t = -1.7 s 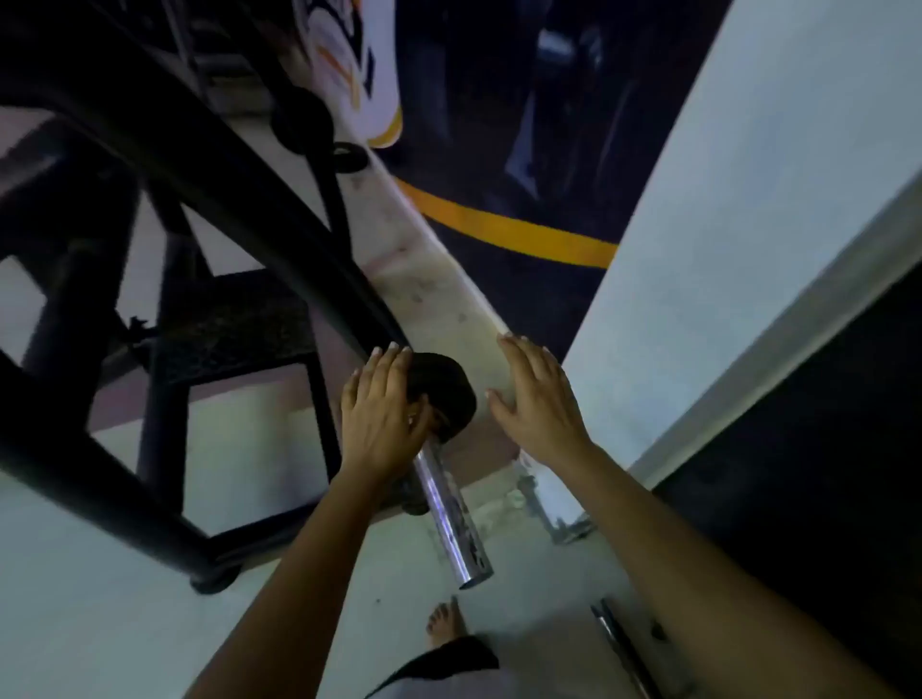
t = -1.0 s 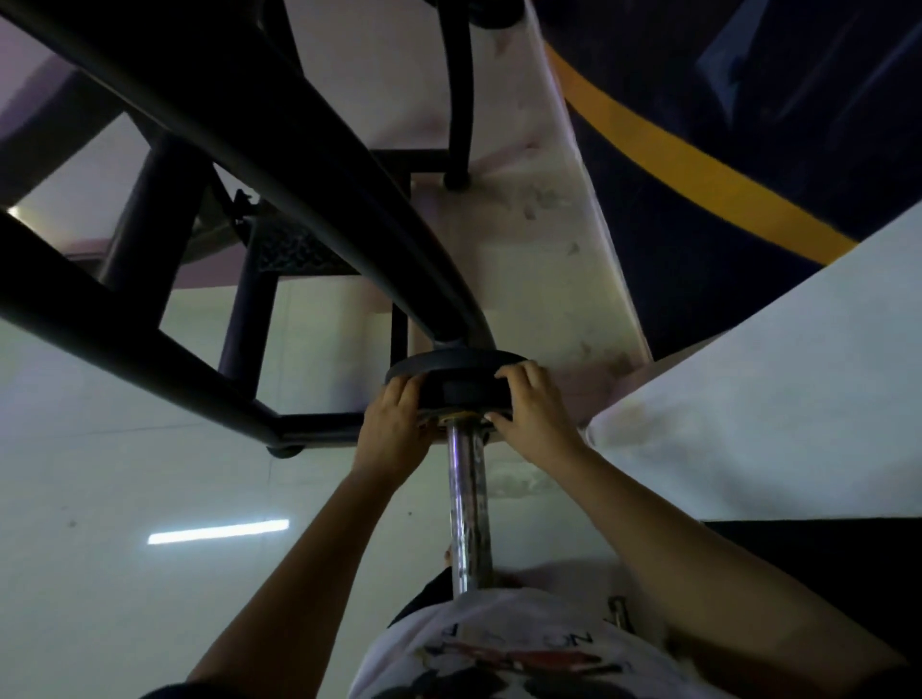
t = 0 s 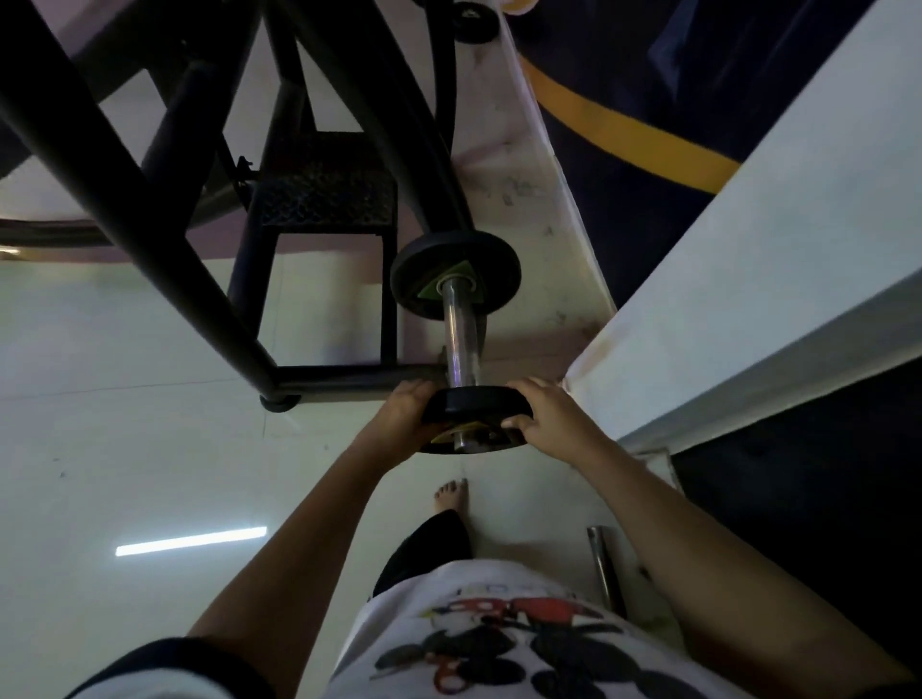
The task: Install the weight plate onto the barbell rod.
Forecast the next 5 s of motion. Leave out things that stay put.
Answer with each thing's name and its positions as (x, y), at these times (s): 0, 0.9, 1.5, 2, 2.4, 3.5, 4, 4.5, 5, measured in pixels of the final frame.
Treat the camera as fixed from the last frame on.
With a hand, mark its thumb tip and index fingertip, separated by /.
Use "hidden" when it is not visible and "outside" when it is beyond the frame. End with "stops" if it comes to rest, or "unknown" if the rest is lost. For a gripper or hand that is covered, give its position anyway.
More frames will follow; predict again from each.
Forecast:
black weight plate with yellow triangle: (470, 419) outside hidden hidden outside outside stops

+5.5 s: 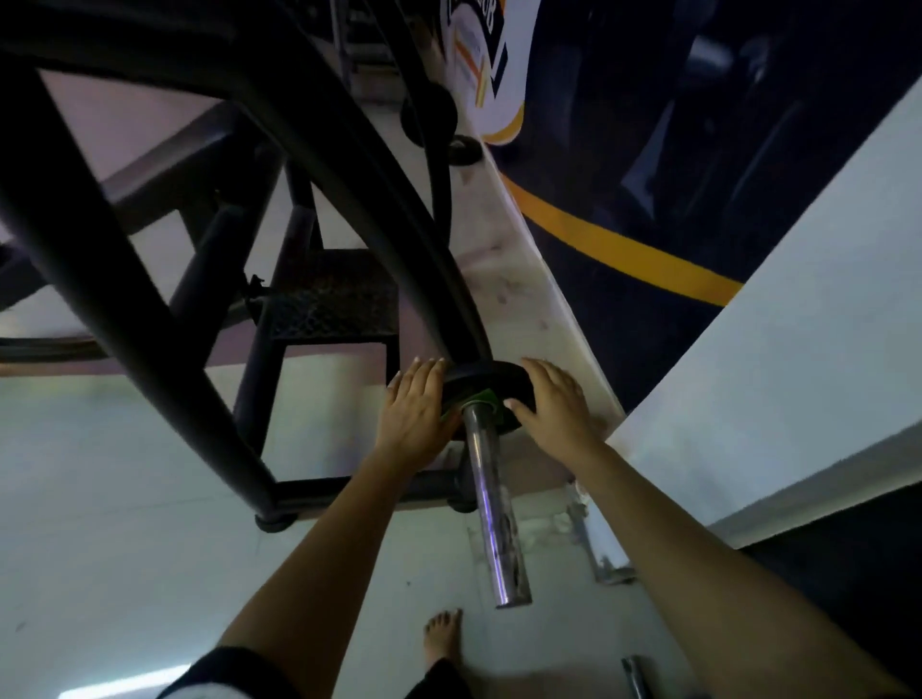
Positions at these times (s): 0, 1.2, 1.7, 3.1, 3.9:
black weight plate with green triangle: (480, 398) (518, 659) outside hidden outside
left hand: (457, 397)/(438, 354) (486, 668)/(484, 618) outside unknown
right hand: (508, 397)/(522, 355) (565, 659)/(558, 618) outside unknown

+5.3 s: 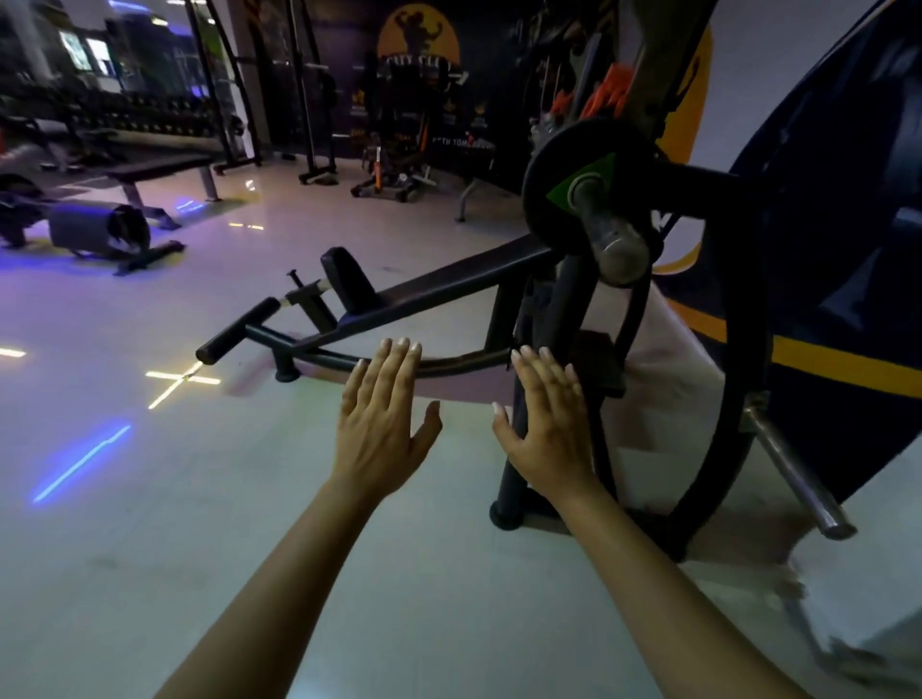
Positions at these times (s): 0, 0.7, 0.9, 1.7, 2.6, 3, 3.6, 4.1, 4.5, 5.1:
left hand: (434, 401)/(411, 346) (295, 403)/(276, 383) (250, 385)/(232, 369) (159, 278)/(147, 273) (98, 221)/(91, 214) (132, 199)/(130, 193) (215, 183)/(220, 177) (285, 179)/(292, 173) (341, 176)/(348, 171) (417, 173)/(425, 168)
right hand: (498, 404)/(518, 352) (343, 409)/(344, 371) (295, 385)/(295, 351) (198, 285)/(198, 264) (130, 225)/(133, 213) (158, 207)/(165, 197) (230, 190)/(240, 182) (294, 185)/(304, 179) (348, 180)/(357, 176) (421, 177)/(430, 173)

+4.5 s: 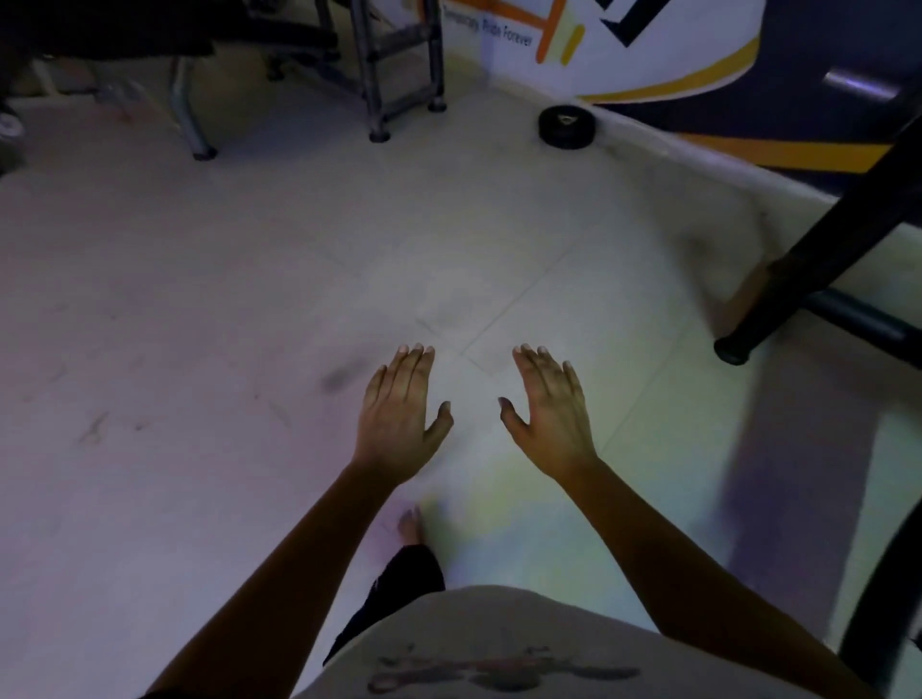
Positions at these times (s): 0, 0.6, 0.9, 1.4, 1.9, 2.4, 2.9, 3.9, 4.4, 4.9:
black weight plate with yellow triangle: hidden (900, 98) (900, 98) (900, 98) (900, 98) (900, 98) (900, 98) (894, 94) (827, 76) (782, 16)
left hand: (442, 404)/(424, 353) (488, 154)/(488, 121) (520, 91)/(521, 63) (578, 25)/(584, 1) (658, 7)/outside (767, 6)/outside (883, 12)/(913, 4) (900, 63)/(916, 69) (842, 47)/(856, 52) outside
right hand: (504, 396)/(521, 349) (523, 164)/(543, 138) (550, 100)/(570, 81) (602, 32)/(620, 20) (678, 8)/outside (780, 12)/(805, 4) (882, 20)/(910, 15) (900, 71)/(919, 75) (835, 54)/(853, 57) outside

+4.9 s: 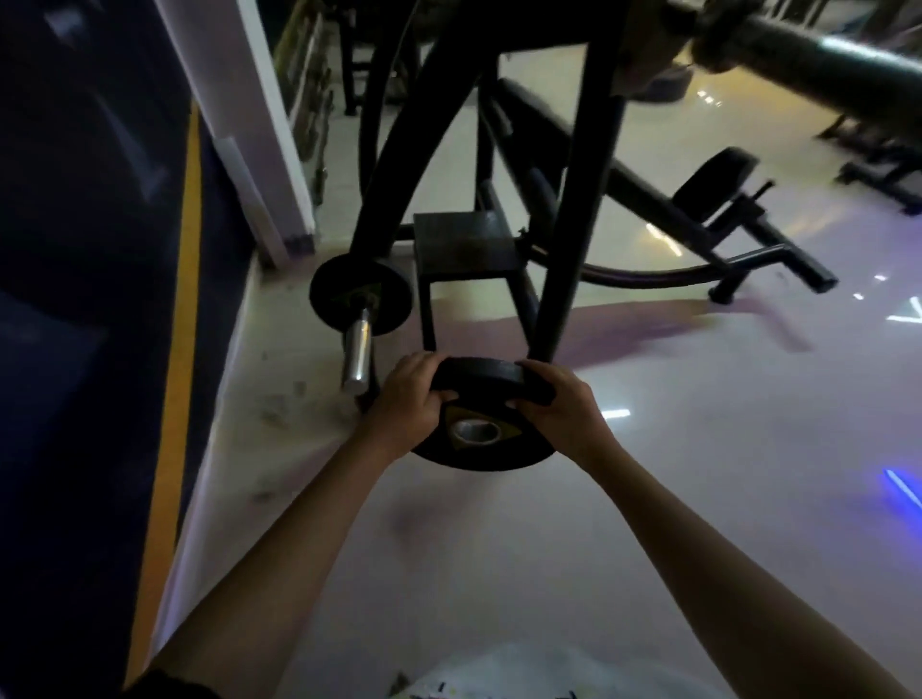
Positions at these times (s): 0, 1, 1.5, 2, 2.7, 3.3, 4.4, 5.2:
black weight plate with yellow triangle: (478, 418) outside (824, 98) (721, 56) (729, 41) stops
left hand: (443, 387)/(446, 349) outside outside (737, 5)/outside outside outside (356, 264)/(342, 224) (331, 289)/(331, 279)
right hand: (511, 402)/(516, 364) outside outside (766, 23)/outside outside outside (411, 265)/(423, 223) (379, 283)/(379, 274)

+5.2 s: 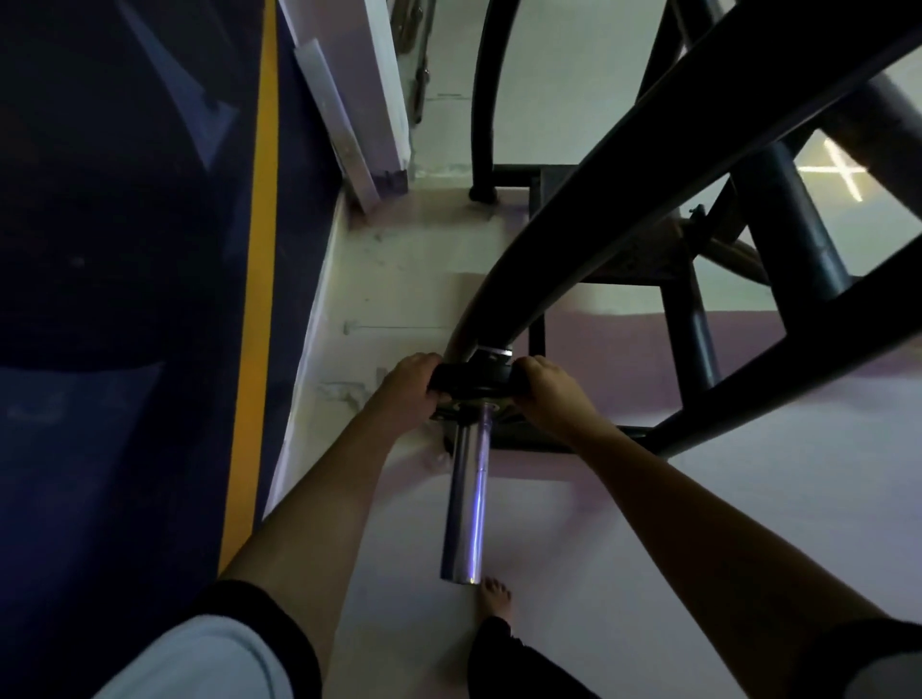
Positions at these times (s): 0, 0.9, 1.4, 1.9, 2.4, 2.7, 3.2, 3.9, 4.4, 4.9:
black weight plate with green triangle: (477, 389) outside hidden hidden hidden hidden hidden hidden hidden hidden
left hand: (440, 393)/(440, 368) outside unknown
right hand: (515, 391)/(515, 368) outside unknown

